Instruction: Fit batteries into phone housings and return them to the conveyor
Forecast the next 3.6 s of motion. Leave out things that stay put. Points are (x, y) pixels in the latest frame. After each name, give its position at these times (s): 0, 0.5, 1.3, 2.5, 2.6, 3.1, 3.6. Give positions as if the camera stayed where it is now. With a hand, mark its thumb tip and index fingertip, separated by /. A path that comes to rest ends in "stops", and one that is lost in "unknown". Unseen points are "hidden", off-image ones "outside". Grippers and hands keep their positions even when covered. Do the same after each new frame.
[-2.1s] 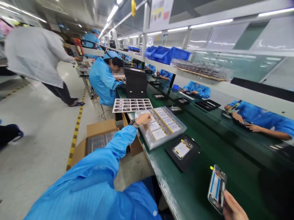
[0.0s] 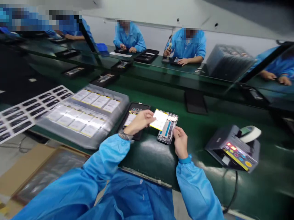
open phone housing with yellow tab: (168, 129) (170, 126) (165, 130) (166, 133) (166, 133) (166, 134) (166, 135)
white and yellow phone battery: (159, 119) (169, 127) (164, 130) (165, 135) (165, 135) (165, 136) (165, 138)
left hand: (156, 118)/(152, 116) (166, 128)/(163, 126) (168, 124)/(166, 124) (168, 127)/(168, 126) (168, 127)/(168, 126) (169, 129)/(168, 129) (168, 130)/(168, 129)
right hand: (174, 128)/(173, 127) (174, 128)/(174, 127) (168, 130)/(171, 130) (169, 130)/(169, 129) (169, 130)/(169, 129) (170, 130)/(169, 131) (170, 131)/(170, 134)

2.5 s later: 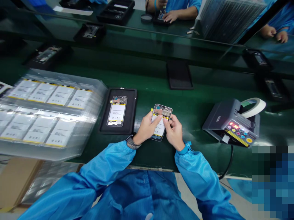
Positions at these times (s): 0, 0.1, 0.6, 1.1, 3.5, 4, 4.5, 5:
small piece of tape: (226, 139) (226, 139) (226, 139) (226, 139) hidden (175, 137) (165, 134) (165, 133)
left hand: (162, 116)/(161, 113) (162, 116)/(161, 113) (163, 118)/(162, 116) (163, 119)/(162, 117) (161, 120)/(162, 116) (165, 122)/(164, 113) stops

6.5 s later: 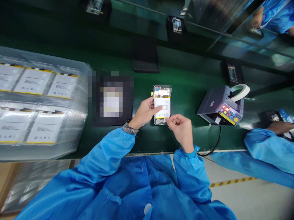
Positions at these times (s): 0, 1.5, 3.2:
open phone housing with yellow tab: (162, 105) (159, 109) (126, 50)
white and yellow phone battery: (162, 108) (158, 112) (126, 51)
left hand: (166, 108)/(163, 100) (163, 103)/(161, 102) (127, 51)/(122, 48)
right hand: (166, 118)/(169, 122) (164, 104)/(164, 108) (156, 103)/(154, 106)

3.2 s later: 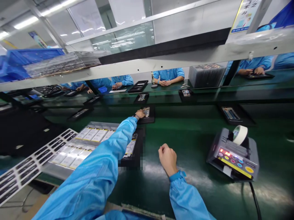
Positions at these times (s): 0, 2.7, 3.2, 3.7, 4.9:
open phone housing with yellow tab: (146, 112) (119, 113) stops
white and yellow phone battery: (146, 113) (118, 113) stops

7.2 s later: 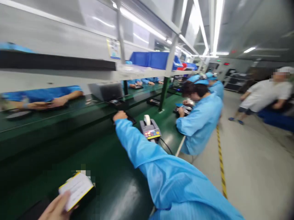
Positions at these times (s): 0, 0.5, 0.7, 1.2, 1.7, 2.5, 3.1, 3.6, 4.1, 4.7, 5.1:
open phone housing with yellow tab: (109, 136) (87, 170) (91, 174) (91, 184) (96, 185) (100, 187) (100, 188) (102, 188) (104, 188) (94, 192) (99, 187)
white and yellow phone battery: (77, 189) (78, 188) (78, 188) (83, 189) (89, 189) (93, 193) (92, 194) (93, 194) (95, 194) (90, 194) (95, 191)

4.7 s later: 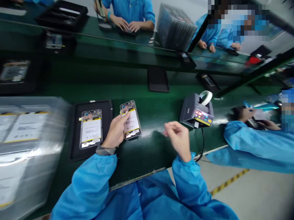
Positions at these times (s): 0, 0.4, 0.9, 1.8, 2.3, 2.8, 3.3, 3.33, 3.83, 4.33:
open phone housing with yellow tab: (130, 120) (134, 121) (133, 121) (137, 120) (137, 121) (136, 120) (139, 122) stops
white and yellow phone battery: (131, 122) (135, 123) (134, 123) (138, 122) (137, 123) (137, 123) (139, 125) (139, 124) (136, 125) (137, 127)
small piece of tape: (197, 125) (197, 125) (196, 127) (144, 133) (143, 132) (143, 133) hidden hidden hidden hidden
left hand: (132, 112)/(131, 114) (138, 117)/(135, 113) (137, 117)/(134, 113) (141, 118)/(137, 113) (140, 118)/(136, 113) (140, 118)/(136, 113) (142, 120)/(140, 114) (142, 120)/(140, 114) (138, 116)/(137, 114) (140, 117)/(138, 117)
right hand: (167, 124)/(166, 127) (199, 125)/(199, 130) (196, 123)/(197, 129) (144, 132)/(146, 134) (143, 131)/(145, 133) (143, 131)/(150, 134) (143, 126)/(146, 133) (143, 126)/(146, 133) (137, 130)/(141, 129) (139, 118)/(144, 115)

